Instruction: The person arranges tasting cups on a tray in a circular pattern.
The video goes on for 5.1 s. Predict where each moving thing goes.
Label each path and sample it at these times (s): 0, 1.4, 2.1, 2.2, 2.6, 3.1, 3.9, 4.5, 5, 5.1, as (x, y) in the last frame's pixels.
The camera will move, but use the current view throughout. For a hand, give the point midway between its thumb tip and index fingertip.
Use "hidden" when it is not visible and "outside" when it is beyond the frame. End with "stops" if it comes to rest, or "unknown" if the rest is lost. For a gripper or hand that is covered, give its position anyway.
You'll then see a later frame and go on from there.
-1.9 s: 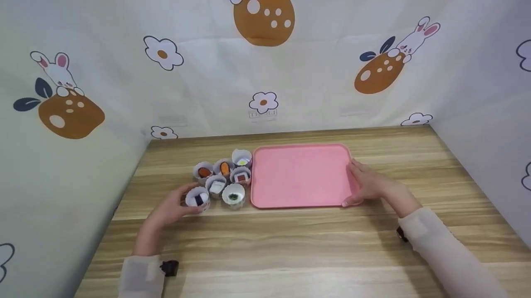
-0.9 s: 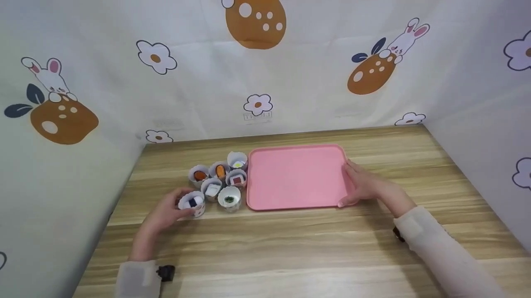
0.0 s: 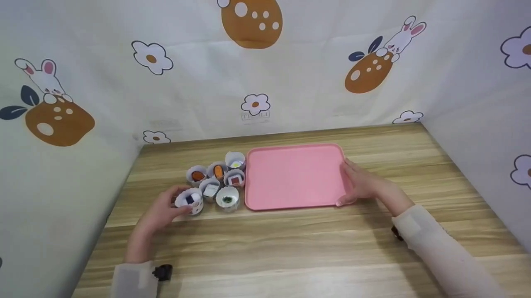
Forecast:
white paper cup with black-banded white sushi: (189, 201) (194, 194) (199, 187) (199, 187) (204, 184) (212, 178) (236, 171) (251, 162) (264, 155) (266, 154)
left hand: (188, 200) (193, 192) (198, 185) (199, 185) (203, 182) (211, 177) (235, 169) (250, 160) (263, 154) (266, 154)

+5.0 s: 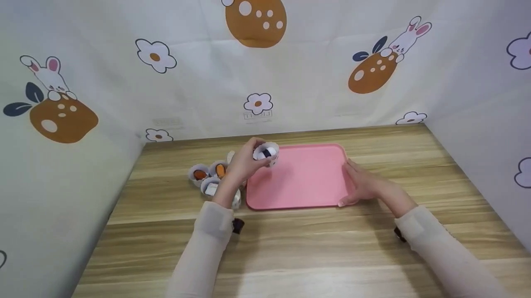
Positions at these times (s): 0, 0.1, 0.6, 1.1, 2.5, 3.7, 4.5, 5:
white paper cup with black-banded white sushi: (266, 154) (269, 153) (277, 148) (282, 147) (291, 146) (296, 149) stops
left hand: (266, 154) (268, 153) (276, 147) (281, 146) (289, 145) (292, 147) (288, 140) (286, 138)

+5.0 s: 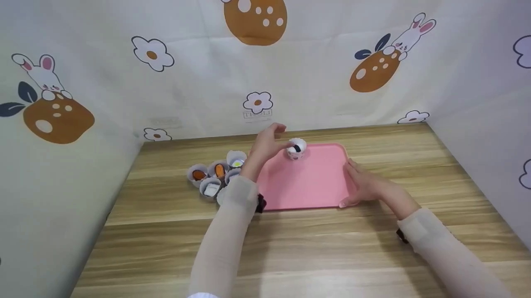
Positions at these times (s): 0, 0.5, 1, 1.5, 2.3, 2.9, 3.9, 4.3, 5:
left hand: (286, 138) (283, 140) (276, 141) (258, 141) (220, 147) (199, 153) (188, 169) (190, 173) (193, 175)

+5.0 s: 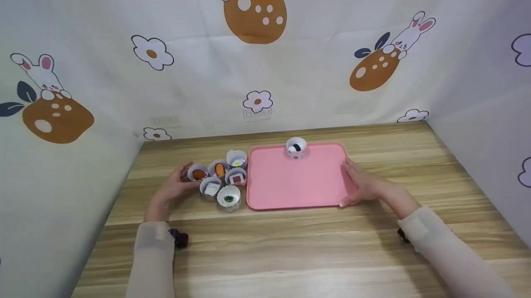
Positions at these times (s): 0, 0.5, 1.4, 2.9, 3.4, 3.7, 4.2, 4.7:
white paper cup with red-orange roe sushi: (198, 175) (197, 174) (188, 165) (209, 157) (220, 156) (228, 155) (242, 153) (255, 151)
left hand: (193, 174) (193, 174) (184, 165) (206, 157) (217, 157) (225, 155) (239, 154) (252, 151)

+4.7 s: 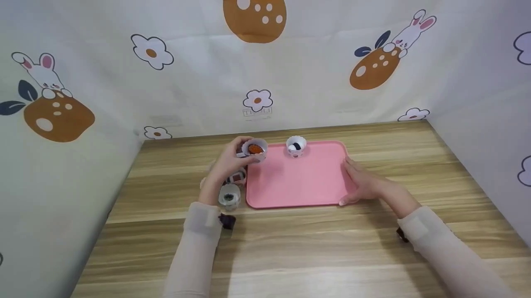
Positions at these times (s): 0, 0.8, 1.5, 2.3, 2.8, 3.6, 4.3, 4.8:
white paper cup with red-orange roe sushi: (256, 151) (278, 153) (293, 153) (304, 154) (308, 156) (308, 159) stops
left hand: (253, 151) (276, 154) (291, 154) (301, 155) (304, 156) (304, 159) (297, 157) (291, 153)

